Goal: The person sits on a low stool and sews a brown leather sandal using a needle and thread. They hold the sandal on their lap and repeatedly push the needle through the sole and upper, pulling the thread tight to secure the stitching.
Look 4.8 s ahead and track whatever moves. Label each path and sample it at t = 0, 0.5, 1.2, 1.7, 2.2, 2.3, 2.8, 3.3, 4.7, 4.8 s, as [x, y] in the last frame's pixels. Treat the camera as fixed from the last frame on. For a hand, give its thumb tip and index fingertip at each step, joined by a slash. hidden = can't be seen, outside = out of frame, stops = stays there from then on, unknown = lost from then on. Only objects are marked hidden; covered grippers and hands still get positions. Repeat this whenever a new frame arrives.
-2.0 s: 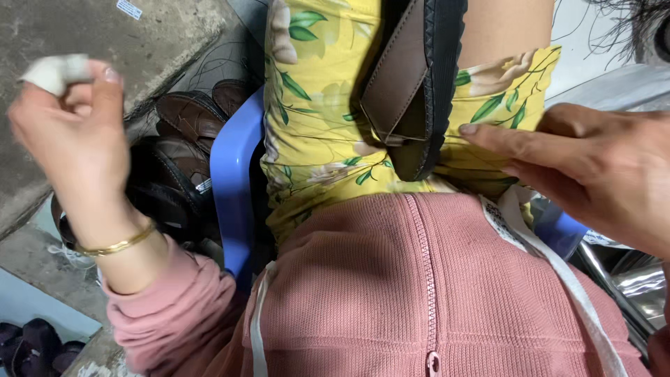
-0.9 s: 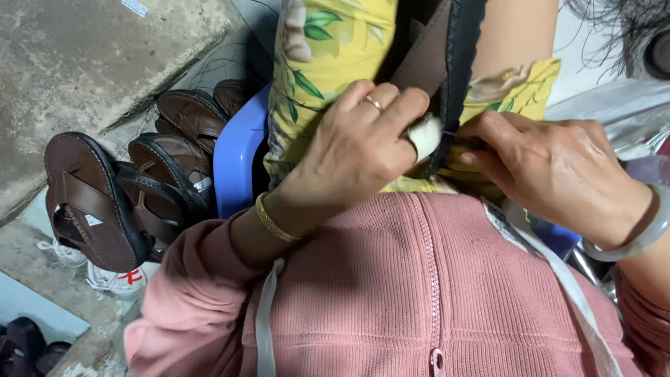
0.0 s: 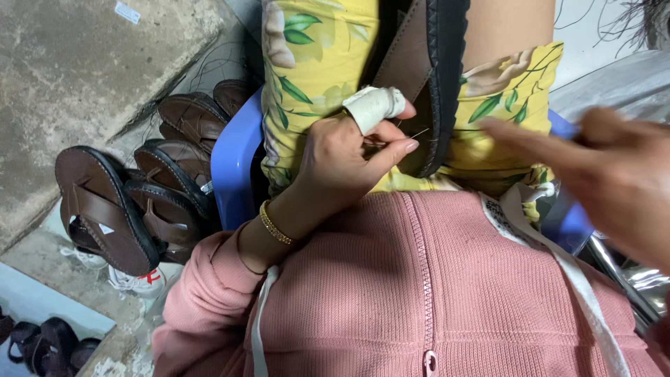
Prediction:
brown leather sandal with black sole: [424, 73] [422, 65] [422, 65] [422, 65] [422, 65] [422, 65] [422, 65] [422, 65] [436, 57] [435, 56]
wooden-handled stitching awl: hidden hidden [507, 196] [548, 120] [588, 103] [594, 105] [585, 132] hidden [478, 128] [475, 129]
dark sewing thread: [403, 139] [369, 115] [393, 129] [408, 137] [390, 140] [380, 139] [391, 127] [385, 139] [424, 120] [423, 120]
left hand: [414, 146]/[406, 147] [339, 100]/[316, 84] [465, 208]/[465, 182] [367, 132]/[343, 122] [355, 152]/[320, 145] [313, 143]/[312, 115] [237, 34]/[249, 34] [143, 107]/[149, 96] [412, 133]/[413, 109] [415, 147]/[394, 146]
right hand: [588, 165]/[491, 116] [569, 161]/[547, 162] [495, 170]/[445, 151] [548, 124]/[536, 72] [531, 99]/[525, 99] [540, 94]/[532, 99] [614, 79]/[598, 117] [512, 161]/[472, 115] [469, 146]/[458, 93] [466, 142]/[449, 95]

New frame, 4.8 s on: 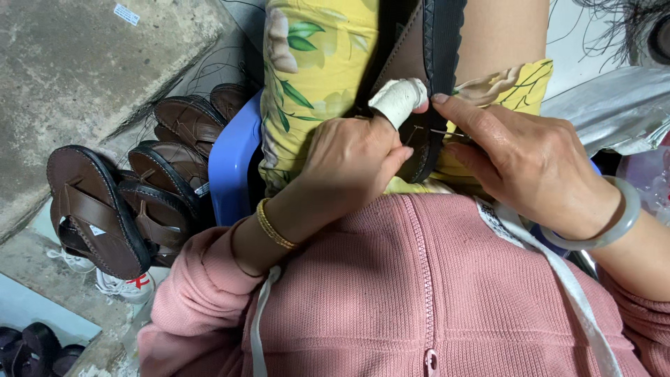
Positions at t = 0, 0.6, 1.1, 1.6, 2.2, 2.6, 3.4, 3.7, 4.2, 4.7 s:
brown leather sandal with black sole: [429, 68] [429, 71] [437, 78] [413, 59] [393, 55] [378, 115] [369, 90] [362, 82] [360, 89] [384, 93]
wooden-handled stitching awl: [466, 137] hidden hidden [543, 134] [578, 122] [538, 98] [436, 148] [414, 159] [409, 153] [418, 161]
dark sewing thread: [417, 128] hidden hidden [455, 138] [383, 159] [328, 175] hidden hidden hidden hidden
left hand: [409, 153]/[389, 152] [416, 162]/[409, 143] [424, 110]/[390, 118] [464, 168]/[419, 120] [414, 150]/[391, 80] [280, 169]/[270, 167] [378, 202]/[337, 170] [374, 199]/[325, 184] [351, 200]/[325, 184] [324, 195]/[306, 178]
right hand: [457, 150]/[441, 105] [574, 148]/[535, 101] [518, 160]/[508, 102] [486, 149]/[490, 135] [520, 106]/[521, 132] [492, 113]/[509, 89] [430, 196]/[399, 147] [423, 177]/[384, 128] [404, 166]/[395, 123] [412, 185]/[418, 128]

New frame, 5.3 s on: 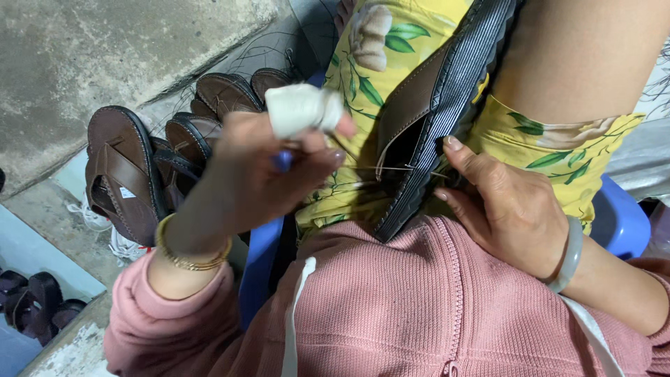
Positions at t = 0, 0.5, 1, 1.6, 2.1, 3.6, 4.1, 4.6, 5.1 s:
brown leather sandal with black sole: [440, 110] [438, 102] [437, 107] [441, 110] [441, 111] [457, 105] [448, 103] stops
wooden-handled stitching awl: [455, 180] [446, 178] [445, 179] hidden hidden [485, 187] [462, 181] [470, 185] [465, 182]
dark sewing thread: [372, 168] [390, 166] [405, 165] [407, 163] [409, 161] hidden [399, 167] [402, 172] [403, 173]
left hand: [344, 160]/[323, 173] [377, 213]/[362, 220] [393, 178]/[389, 173] [428, 216]/[398, 167] [378, 198]/[370, 132] [402, 247]/[378, 242] [378, 145]/[373, 149] [380, 160]/[381, 145] [396, 242]/[392, 233]
right hand: [443, 197]/[453, 149] [442, 196]/[449, 149] [437, 196]/[444, 150] [586, 193]/[580, 144] [475, 214]/[458, 175] [467, 211]/[491, 151] [447, 202]/[462, 147] stops

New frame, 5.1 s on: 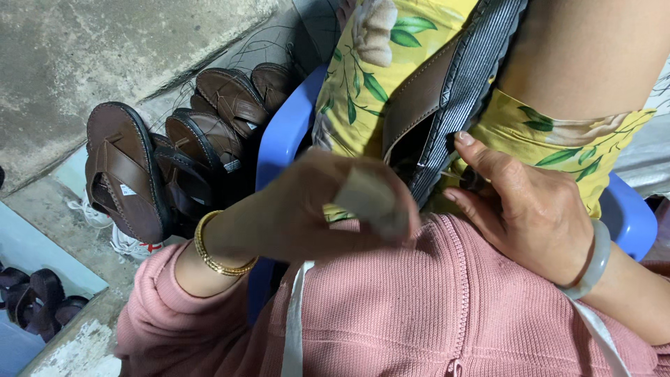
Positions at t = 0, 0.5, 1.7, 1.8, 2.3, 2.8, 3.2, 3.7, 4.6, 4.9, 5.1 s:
brown leather sandal with black sole: [450, 99] [451, 101] [451, 107] [448, 107] [460, 98] [453, 99] [455, 103] [455, 92] [499, 108] [519, 99] [518, 97]
wooden-handled stitching awl: [469, 180] [461, 183] hidden hidden [483, 178] [483, 179] [482, 180] [477, 183] hidden hidden hidden
left hand: [402, 241]/[398, 232] [397, 173]/[378, 186] [430, 209]/[397, 177] [429, 210]/[398, 178] [448, 240]/[396, 192] [433, 238]/[400, 188] [409, 234]/[417, 226] [428, 201]/[402, 172] [492, 237]/[498, 115] [509, 238]/[534, 119] [511, 234]/[535, 118]
right hand: [451, 198]/[465, 144] [450, 202]/[457, 155] [487, 222]/[471, 182] [472, 211]/[456, 172] [502, 195]/[465, 149] [471, 192]/[475, 145] [460, 200]/[491, 148] [485, 204]/[468, 153] [588, 182]/[584, 167] [561, 206]/[561, 185] [598, 198]/[596, 216]

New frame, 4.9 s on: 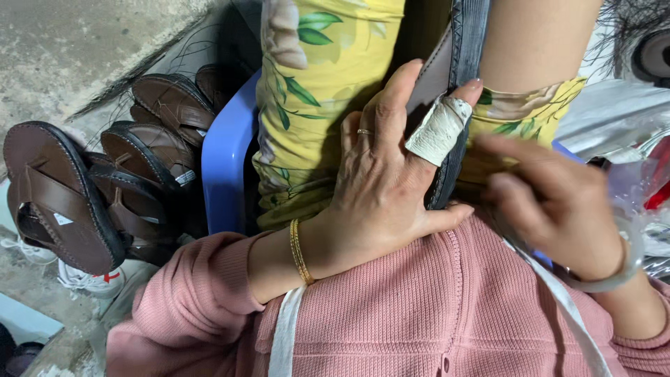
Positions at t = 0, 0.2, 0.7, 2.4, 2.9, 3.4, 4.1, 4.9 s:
brown leather sandal with black sole: [455, 79] [454, 77] [464, 83] [420, 63] [420, 63] [462, 62] [462, 66] [486, 60]
wooden-handled stitching awl: hidden hidden [652, 125] hidden outside [554, 118] [559, 135] [564, 152]
dark sewing thread: hidden hidden hidden hidden hidden [398, 138] [410, 65] [430, 46]
left hand: [466, 221]/[473, 98] [467, 216]/[473, 97] [448, 195]/[439, 92] unknown
right hand: [510, 183]/[507, 162] [541, 171]/[542, 190] [608, 104]/[613, 67] unknown

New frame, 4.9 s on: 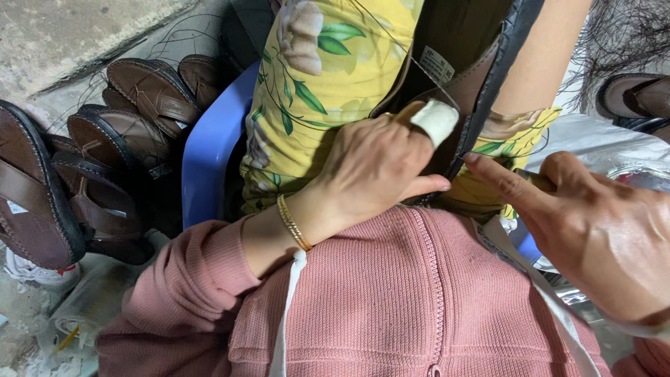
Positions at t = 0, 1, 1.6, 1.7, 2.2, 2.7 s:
brown leather sandal with black sole: [471, 89] [464, 100] [487, 100] [466, 101] [458, 94] [450, 103]
wooden-handled stitching awl: [534, 182] [504, 181] [598, 210] [507, 183] [476, 169] hidden
dark sewing thread: [419, 68] [439, 162] [475, 170] [485, 172] [372, 119] [468, 167]
left hand: [448, 191]/[410, 161] [421, 188]/[398, 162] outside [353, 297]/[316, 300] [419, 174]/[400, 176] [361, 175]/[358, 133]
right hand: [536, 188]/[480, 153] [484, 214]/[484, 163] [448, 220]/[458, 209] [471, 195]/[489, 154] [474, 180]/[465, 140] [570, 247]/[547, 211]

